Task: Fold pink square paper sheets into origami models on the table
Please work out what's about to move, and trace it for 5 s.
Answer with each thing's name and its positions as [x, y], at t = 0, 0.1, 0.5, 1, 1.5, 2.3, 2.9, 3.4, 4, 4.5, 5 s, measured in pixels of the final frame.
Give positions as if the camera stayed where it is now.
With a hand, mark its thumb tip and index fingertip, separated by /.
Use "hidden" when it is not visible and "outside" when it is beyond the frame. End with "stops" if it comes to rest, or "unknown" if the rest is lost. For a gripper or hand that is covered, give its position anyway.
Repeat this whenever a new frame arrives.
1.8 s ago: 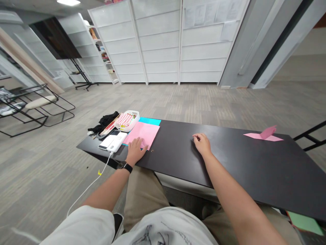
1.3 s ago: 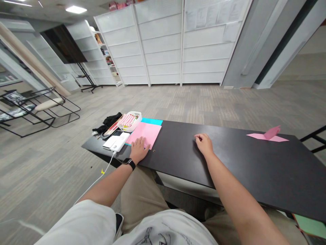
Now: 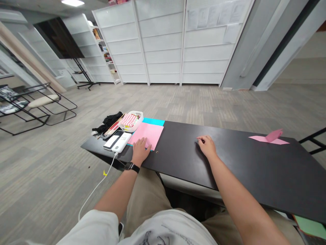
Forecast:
pink square paper sheet: [146, 135] [147, 135] [158, 133] [188, 145] [196, 145] stops
left hand: [150, 145]/[147, 138] [149, 145]/[146, 138] [151, 140]/[150, 134] [191, 154]/[192, 148] [197, 160]/[201, 158] [195, 155]/[198, 153] [198, 146]/[198, 138] [199, 147]/[199, 139] [191, 143]/[192, 136] [189, 153]/[191, 144] [187, 153]/[189, 144]
right hand: [199, 140]/[197, 139] [200, 140]/[197, 139] [199, 139]/[196, 139] [204, 139]/[206, 132] [213, 143]/[213, 136] [196, 147]/[196, 139] [197, 146]/[196, 138] [206, 140]/[208, 133] [199, 145]/[199, 138] [199, 145]/[199, 138] [203, 155]/[202, 144]

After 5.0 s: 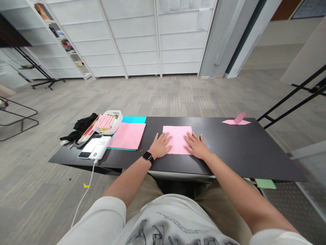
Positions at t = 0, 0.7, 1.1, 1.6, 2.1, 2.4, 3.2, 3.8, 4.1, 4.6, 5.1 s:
pink square paper sheet: [178, 140] [178, 140] [178, 140] [178, 140] [178, 140] [178, 140] [178, 135] [178, 133] [178, 134] [177, 136] [177, 137]
left hand: [171, 147]/[172, 138] [171, 146]/[172, 137] [171, 145]/[172, 137] [171, 145]/[172, 137] [171, 146]/[172, 137] [170, 145]/[171, 138] [169, 144]/[171, 146] [168, 142]/[168, 144] [157, 134]/[159, 135] [162, 140]/[164, 140] [162, 142]/[164, 142]
right hand: [185, 145]/[184, 135] [188, 142]/[188, 134] [186, 142]/[189, 132] [185, 141]/[189, 131] [186, 140]/[189, 131] [188, 141]/[188, 132] [196, 143]/[188, 137] [191, 142]/[188, 143] [193, 140]/[190, 142] stops

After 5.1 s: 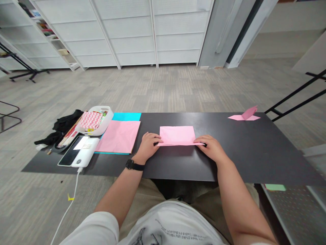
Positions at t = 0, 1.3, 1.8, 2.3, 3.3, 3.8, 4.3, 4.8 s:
left hand: [160, 143]/[163, 143] [161, 141]/[161, 133] [170, 140]/[173, 131] [183, 145]/[183, 134] stops
right hand: [197, 143]/[193, 144] [196, 142]/[195, 134] [195, 142]/[198, 126] [196, 141]/[196, 128] [193, 140]/[192, 133] [186, 144]/[186, 138] [186, 144]/[187, 135] [195, 143]/[199, 133]

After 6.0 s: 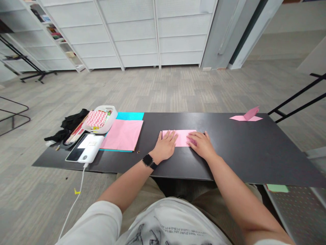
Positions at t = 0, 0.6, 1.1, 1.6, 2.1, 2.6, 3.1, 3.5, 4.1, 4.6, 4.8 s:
pink square paper sheet: [180, 138] [180, 138] [180, 138] [180, 138] [181, 138] [178, 137] [177, 134] [179, 133] [184, 135] [188, 139] [189, 140]
left hand: [174, 144]/[178, 135] [158, 145]/[163, 135] [181, 142]/[183, 133] [182, 143]/[183, 134] [181, 143]/[182, 139] [185, 148]/[183, 141] [185, 146]/[184, 147] [179, 141]/[181, 142] [185, 144]/[184, 145] [176, 142]/[181, 142] [177, 144]/[183, 144]
right hand: [189, 141]/[186, 138] [189, 141]/[186, 138] [189, 141]/[186, 137] [194, 142]/[191, 138] [201, 139]/[194, 136] [198, 142]/[193, 142] [200, 141]/[193, 135] [200, 139]/[197, 129] [198, 135]/[196, 135] [198, 135]/[197, 135] [195, 131]/[194, 131]

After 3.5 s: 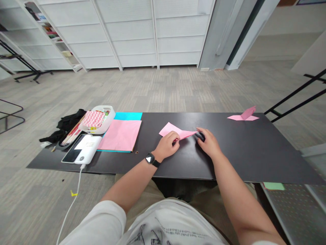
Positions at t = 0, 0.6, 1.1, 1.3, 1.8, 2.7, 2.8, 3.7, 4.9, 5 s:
pink square paper sheet: [178, 133] [182, 134] [187, 139] [188, 139] [182, 137] [180, 137] [180, 137] [179, 138] [178, 136] [178, 135]
left hand: [177, 141]/[180, 142] [183, 144]/[182, 144] [174, 142]/[180, 142] [176, 144]/[182, 143] [176, 141]/[178, 141] [170, 137]/[172, 137] [171, 136]/[173, 137] [173, 141]/[177, 140] stops
right hand: [199, 139]/[195, 129] [196, 135]/[194, 135] [196, 135]/[195, 135] [193, 131]/[192, 130] [183, 128]/[182, 125] [182, 131]/[179, 133] [181, 131]/[178, 133] [180, 132]/[177, 133] [185, 134]/[183, 134] [186, 134]/[183, 134]

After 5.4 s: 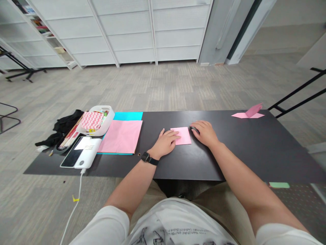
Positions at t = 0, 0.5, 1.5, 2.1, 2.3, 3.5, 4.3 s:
left hand: [174, 142]/[182, 139] [174, 142]/[182, 139] [178, 142]/[182, 139] [178, 142]/[182, 139] [178, 142]/[182, 139] [166, 135]/[173, 131] [169, 134]/[174, 126]
right hand: [193, 131]/[189, 128] [188, 137]/[186, 134] [188, 137]/[185, 132] [189, 134]/[187, 135] [189, 138]/[187, 136] [189, 138]/[183, 135] [189, 138]/[184, 136]

